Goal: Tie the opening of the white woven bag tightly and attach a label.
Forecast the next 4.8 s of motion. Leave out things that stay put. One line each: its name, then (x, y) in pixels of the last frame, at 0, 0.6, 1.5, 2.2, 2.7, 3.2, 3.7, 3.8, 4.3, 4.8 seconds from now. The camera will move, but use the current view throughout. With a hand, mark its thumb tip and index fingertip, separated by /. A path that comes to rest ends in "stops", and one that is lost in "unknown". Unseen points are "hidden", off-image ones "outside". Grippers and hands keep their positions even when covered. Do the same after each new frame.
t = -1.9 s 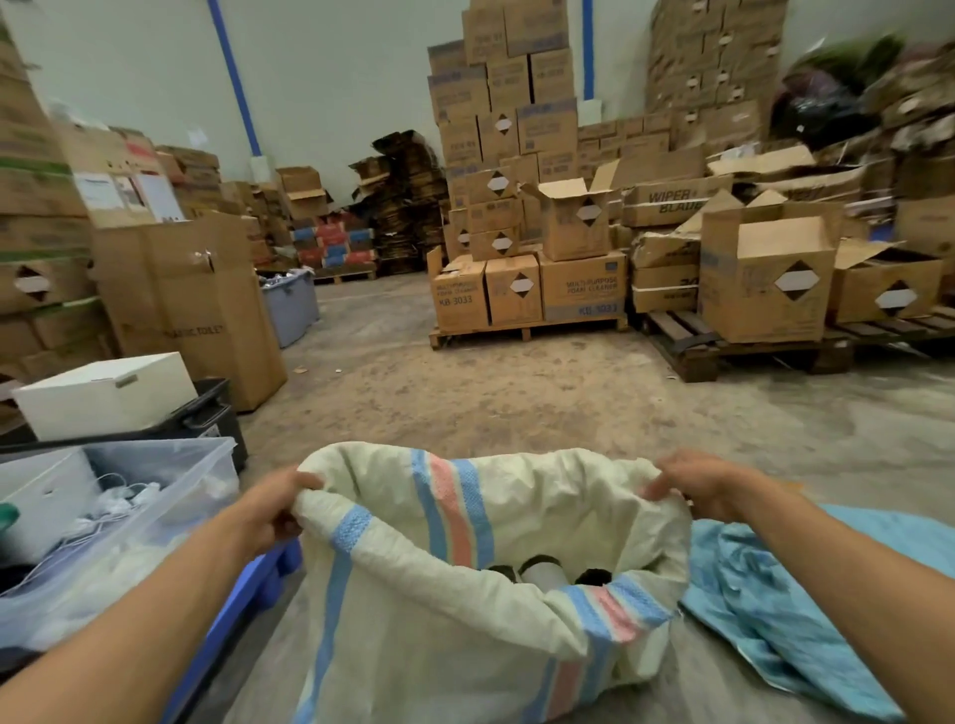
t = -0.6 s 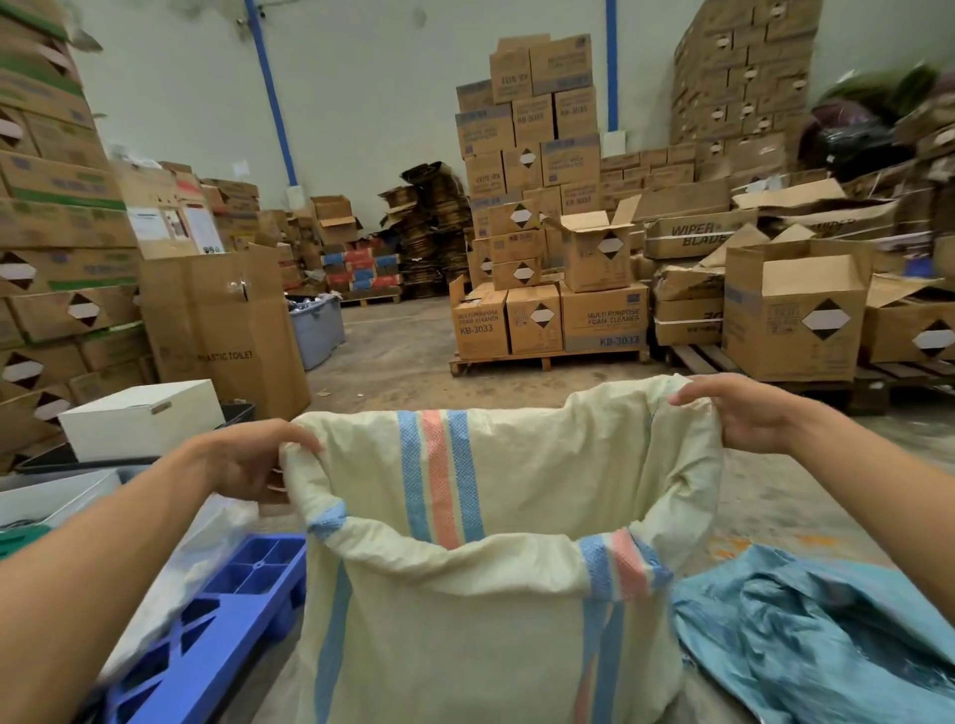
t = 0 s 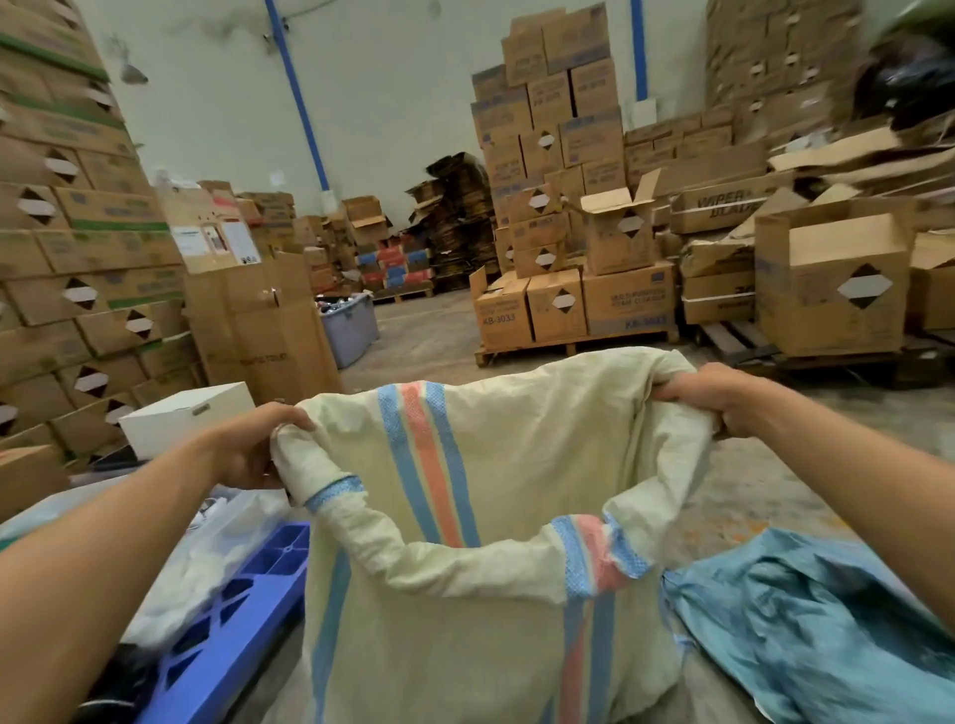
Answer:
white woven bag with blue and pink stripes: (485, 582) (461, 564) (449, 538) (459, 530) (469, 556) (470, 563) (463, 589) (462, 599) (482, 663) (441, 571)
left hand: (315, 430)/(309, 439) (262, 448)/(242, 447) (252, 399)/(228, 400) (231, 379)/(218, 381) (279, 358)/(288, 341) (304, 362)/(316, 375) (258, 385)/(244, 354) (277, 400)/(267, 393) (332, 431)/(363, 416) (194, 353)/(205, 340)
right hand: (642, 400)/(667, 402) (674, 349)/(687, 346) (656, 315)/(648, 314) (677, 291)/(671, 281) (610, 328)/(589, 325) (656, 304)/(631, 302) (662, 337)/(655, 327) (642, 365)/(647, 353) (620, 399)/(603, 389) (642, 312)/(636, 304)

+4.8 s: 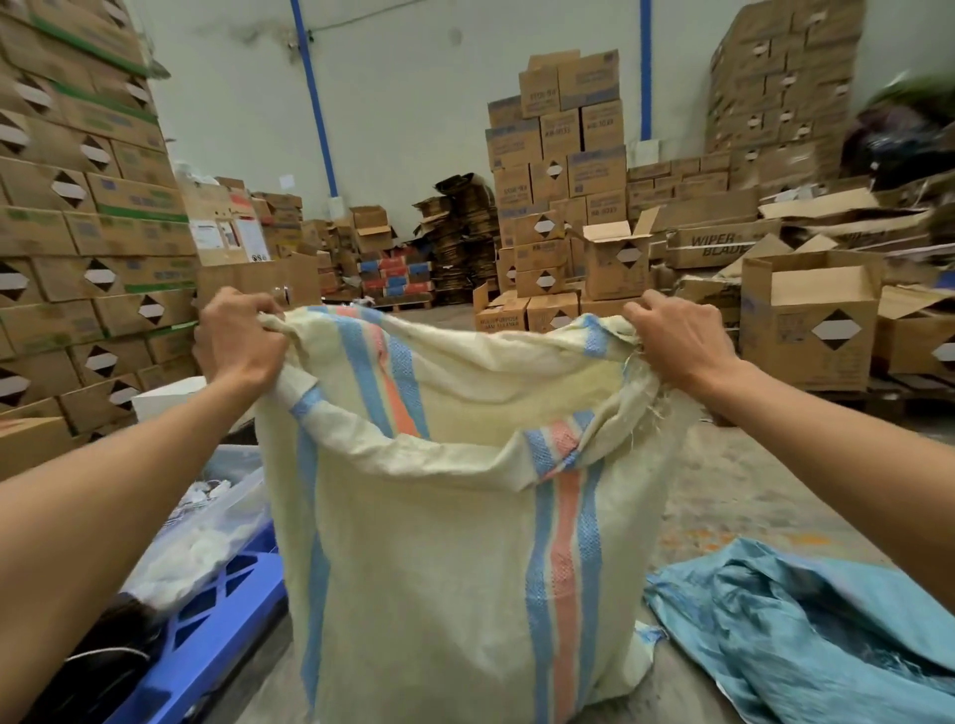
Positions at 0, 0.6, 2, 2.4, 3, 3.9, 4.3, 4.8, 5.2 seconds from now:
white woven bag with blue and pink stripes: (463, 522) (486, 488) (470, 492) (491, 467) (500, 482) (464, 456) (458, 422) (461, 411) (448, 417)
left hand: (273, 327)/(282, 318) (324, 292)/(327, 280) (450, 285)/(433, 279) (441, 264)/(428, 248) (496, 329)/(491, 320) (431, 261)/(428, 228) (449, 226)/(462, 199) (427, 224)/(428, 221) (388, 248)/(392, 238)
right hand: (640, 325)/(635, 318) (613, 275)/(616, 289) (501, 432)/(499, 372) (573, 278)/(567, 283) (532, 266)/(524, 270) (492, 375)/(520, 323) (469, 246)/(466, 240) (453, 219)/(473, 209) (458, 249)/(474, 235)

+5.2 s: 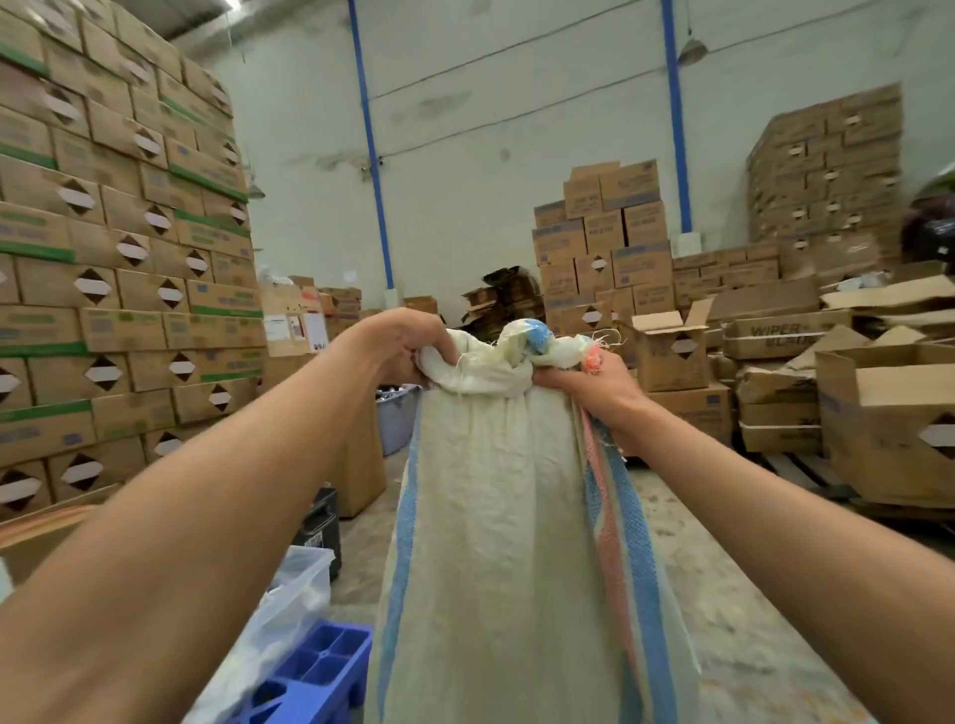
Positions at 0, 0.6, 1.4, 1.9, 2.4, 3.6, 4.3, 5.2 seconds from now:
white woven bag with blue and pink stripes: (515, 560) (512, 557) (537, 548) (559, 589) (547, 584) outside outside outside
left hand: (454, 368)/(458, 356) (473, 318)/(473, 334) (511, 256)/(500, 248) (588, 497)/(567, 471) (582, 411)/(583, 403) (861, 407)/(751, 414) (792, 422)/(796, 424) outside
right hand: (528, 372)/(543, 355) (516, 346)/(517, 337) (537, 315)/(542, 314) (510, 273)/(516, 308) (561, 598)/(566, 533) (908, 720)/outside outside (953, 713)/outside

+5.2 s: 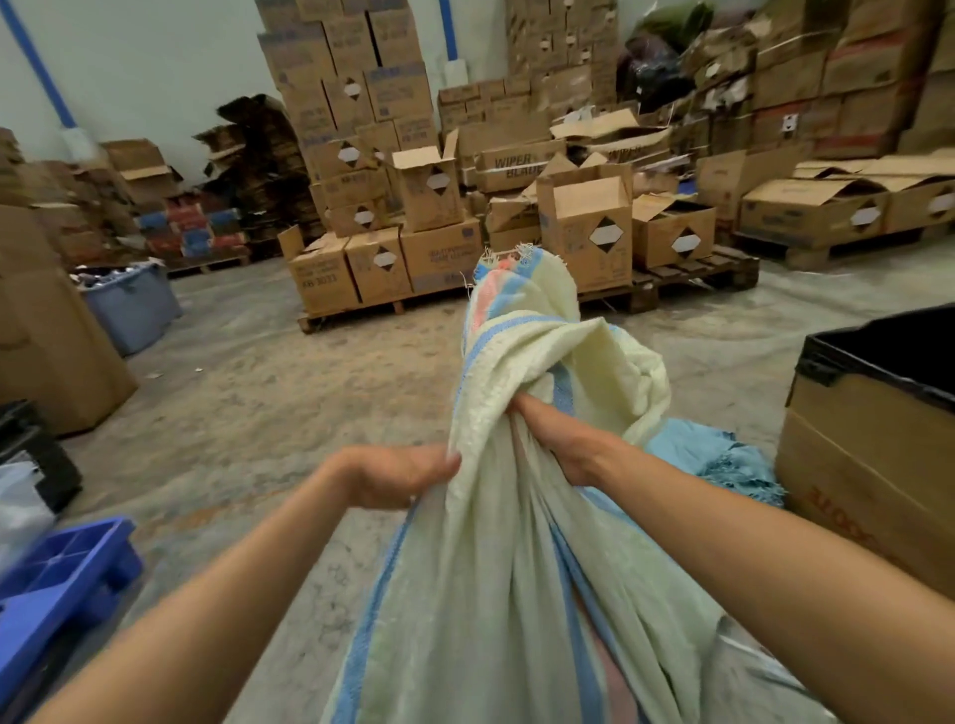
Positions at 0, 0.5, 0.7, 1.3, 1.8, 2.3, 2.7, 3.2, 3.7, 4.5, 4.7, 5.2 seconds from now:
white woven bag with blue and pink stripes: (515, 575) (531, 581) (534, 590) (584, 650) (596, 670) (591, 673) (589, 656) (534, 633) (499, 644) stops
white plastic tie string: hidden hidden hidden hidden (850, 709) (857, 676) (817, 557) (562, 493) (517, 474) hidden hidden hidden
left hand: (479, 443)/(481, 456) (538, 454)/(535, 428) (538, 474)/(528, 444) (604, 546)/(593, 526) (651, 581)/(622, 545) (621, 573)/(600, 546) (584, 521)/(577, 512) (499, 482)/(525, 495) (500, 504)/(480, 479) (494, 510)/(482, 482) (495, 512)/(458, 464) (491, 557)/(453, 498)
right hand: (489, 383)/(469, 417) (497, 329)/(484, 356) (484, 376)/(510, 423) (665, 535)/(650, 516) outside/(831, 697) (856, 702)/outside (834, 565)/(821, 574) (570, 488)/(579, 510) (520, 476)/(522, 490) (498, 499)/(491, 513) (504, 507)/(491, 510) (473, 511)/(502, 518)

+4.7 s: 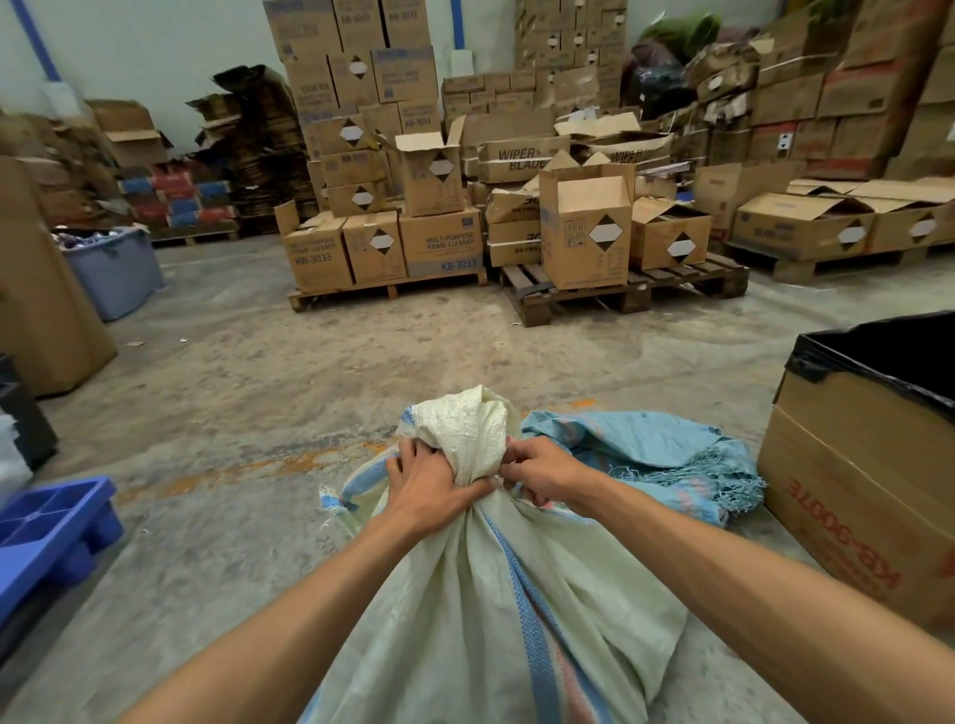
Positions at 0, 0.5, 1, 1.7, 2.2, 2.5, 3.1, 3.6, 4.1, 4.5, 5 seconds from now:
white plastic tie string: hidden hidden hidden hidden hidden hidden (437, 434) (473, 416) (455, 399) (484, 395) (475, 397)
left hand: (499, 476)/(463, 431) (494, 518)/(455, 465) (483, 497)/(453, 485) (458, 453)/(470, 482) (454, 457)/(436, 476) (446, 441)/(423, 457) (444, 380)/(433, 415) (461, 362)/(461, 391) (479, 357)/(479, 376) (502, 349)/(501, 362) (469, 446)/(458, 428)
right hand: (507, 474)/(493, 476) (479, 474)/(506, 483) (462, 457)/(464, 455) (482, 445)/(500, 443) (479, 449)/(503, 445) (457, 445)/(494, 430) (509, 448)/(543, 455) (516, 437)/(496, 439) (465, 436)/(468, 443) (462, 420)/(461, 426) (481, 403)/(485, 406)

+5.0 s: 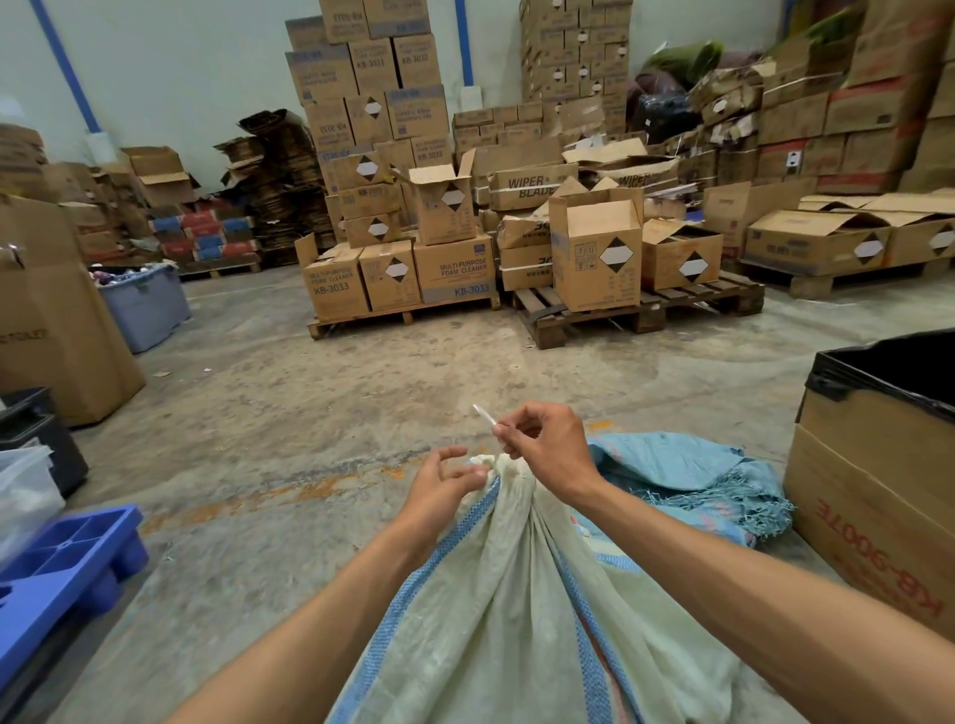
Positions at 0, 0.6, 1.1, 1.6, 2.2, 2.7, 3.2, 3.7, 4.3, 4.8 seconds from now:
white woven bag with blue and pink stripes: (515, 612) (512, 614) (517, 608) (517, 597) (519, 610) (512, 621) (511, 626) (514, 631) (520, 630) (517, 604)
white plastic tie string: (491, 422) (474, 462) (493, 460) (492, 453) (491, 489) (497, 510) (494, 508) (492, 517) (493, 528) (499, 503)
left hand: (485, 471)/(474, 453) (466, 466)/(466, 461) (499, 468)/(492, 453) (475, 455)/(476, 472) (432, 482)/(445, 500) (455, 459)/(450, 479) (454, 496)/(452, 508) (466, 504)/(461, 515) (486, 515)/(458, 533) (472, 480)/(494, 498)
right hand: (497, 428)/(501, 431) (487, 458)/(491, 474) (484, 445)/(488, 460) (491, 436)/(494, 449) (539, 484)/(551, 494) (550, 500)/(565, 509) (528, 482)/(532, 493) (517, 528)/(505, 513) (508, 519)/(524, 523) (511, 469)/(513, 491)

